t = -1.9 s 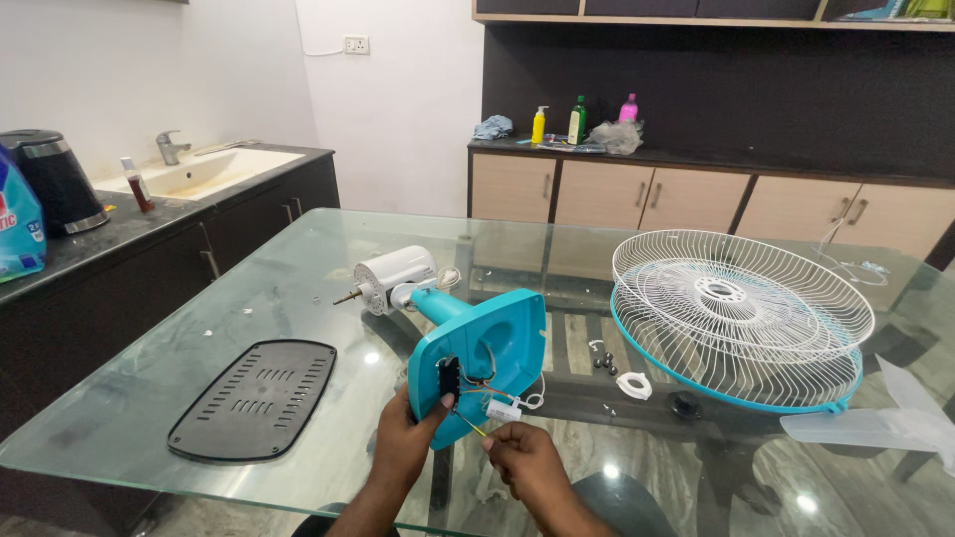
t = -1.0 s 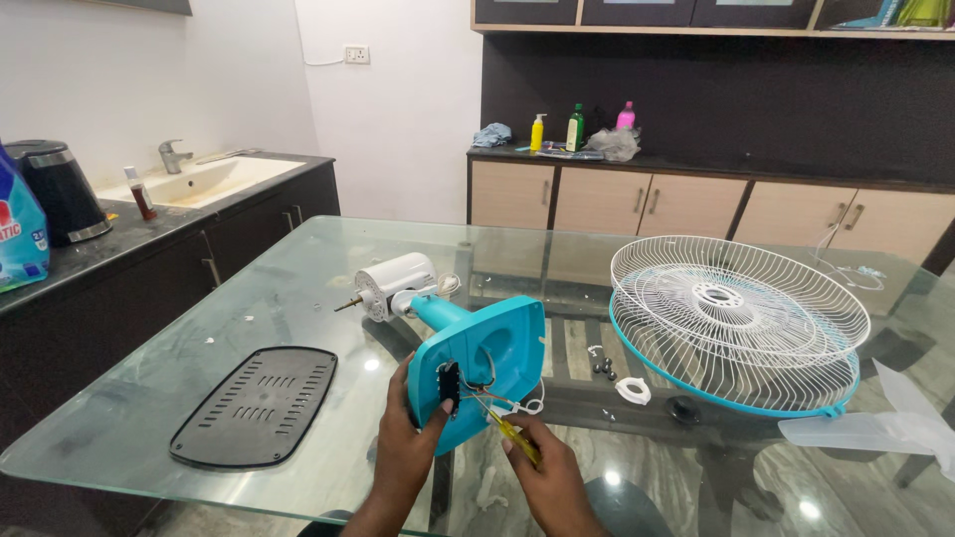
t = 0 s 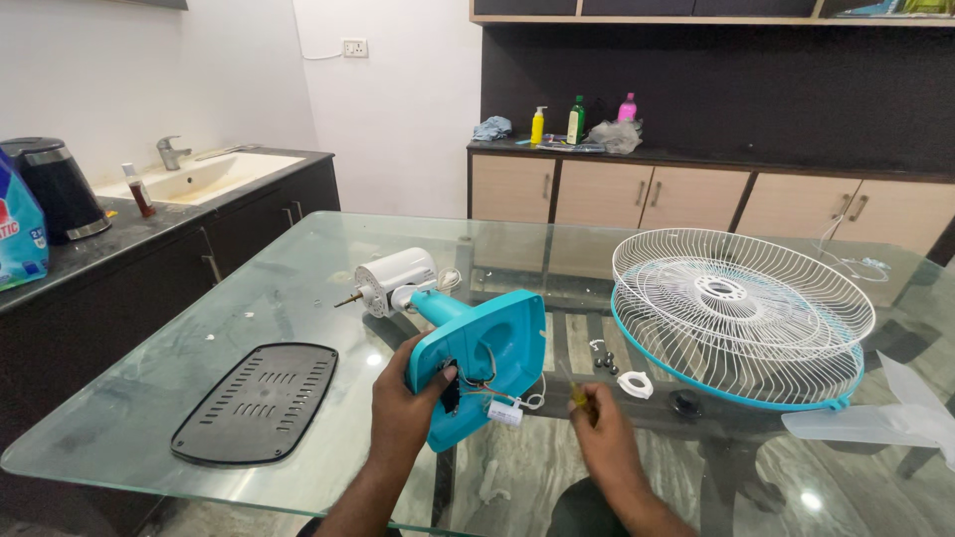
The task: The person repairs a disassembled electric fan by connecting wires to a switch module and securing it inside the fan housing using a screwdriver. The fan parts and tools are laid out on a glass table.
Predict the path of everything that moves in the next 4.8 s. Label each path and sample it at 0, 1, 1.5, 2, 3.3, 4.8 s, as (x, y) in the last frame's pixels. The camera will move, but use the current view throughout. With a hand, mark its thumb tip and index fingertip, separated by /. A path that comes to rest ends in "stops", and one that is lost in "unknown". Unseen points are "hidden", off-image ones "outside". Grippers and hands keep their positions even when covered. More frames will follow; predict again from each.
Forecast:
yellow-handled screwdriver: (579, 398) (616, 400) (612, 402) (528, 393) (472, 357) (453, 367)
right hand: (574, 405)/(580, 395) (612, 412)/(625, 407) (612, 412)/(622, 408) (517, 400)/(519, 393) (454, 363)/(453, 366) (451, 374)/(461, 365)

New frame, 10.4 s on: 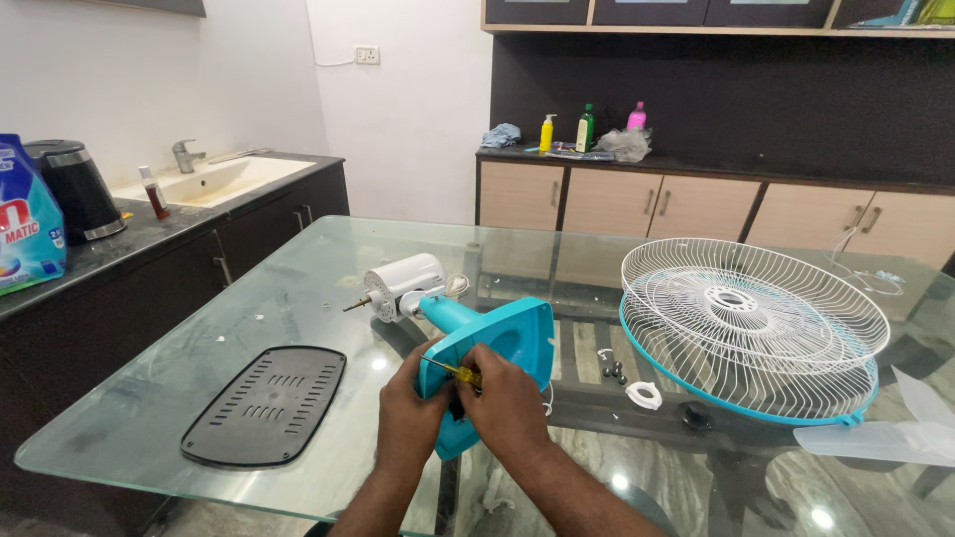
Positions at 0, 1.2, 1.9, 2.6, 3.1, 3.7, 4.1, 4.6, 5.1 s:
yellow-handled screwdriver: (463, 373) (466, 369) (462, 376) (476, 374) (476, 376) (479, 384) (483, 385) (481, 382) (467, 386)

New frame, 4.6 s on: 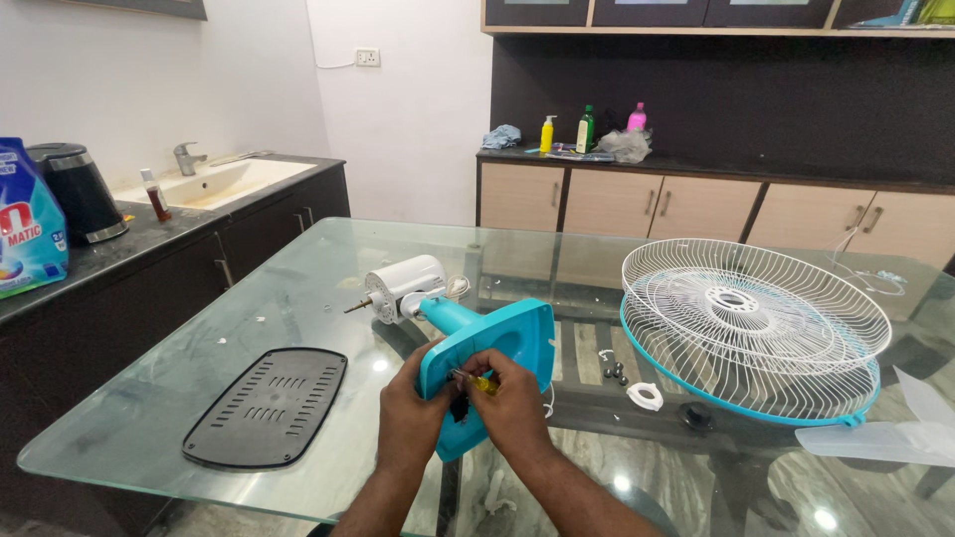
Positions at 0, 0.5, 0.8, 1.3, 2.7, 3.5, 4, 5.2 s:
yellow-handled screwdriver: (480, 382) (467, 387) (463, 390) (457, 394) (454, 397) (459, 391) (461, 390) (476, 371)

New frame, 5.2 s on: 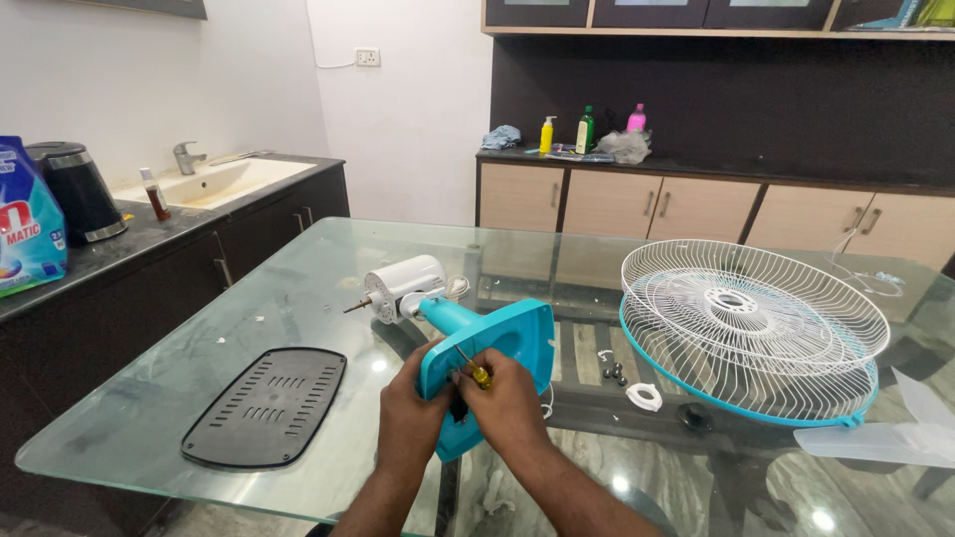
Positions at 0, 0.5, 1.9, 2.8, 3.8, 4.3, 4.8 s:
yellow-handled screwdriver: (476, 371) (473, 370) (463, 386) (462, 386) (464, 390) (464, 392) (483, 380)

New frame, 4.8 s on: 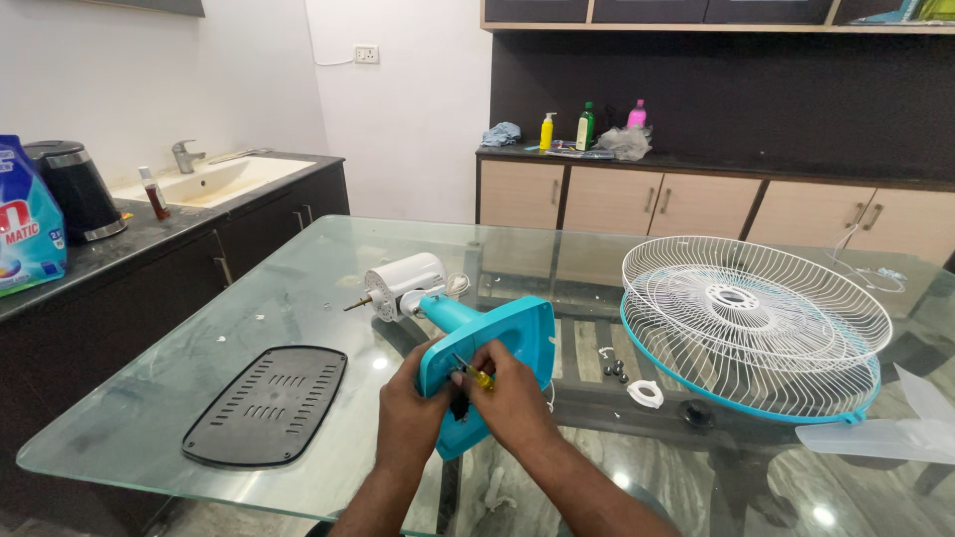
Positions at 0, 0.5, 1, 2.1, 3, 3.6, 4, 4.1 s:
yellow-handled screwdriver: (480, 377) (502, 394) (502, 400) (495, 393) (494, 394) (496, 400) (494, 395) (494, 392)
right hand: (457, 376)/(478, 370) (505, 410)/(512, 399) (497, 414)/(500, 386) (497, 405)/(505, 397) (496, 410)/(503, 394) (490, 410)/(502, 383) (490, 403)/(500, 395) (492, 392)/(503, 392)

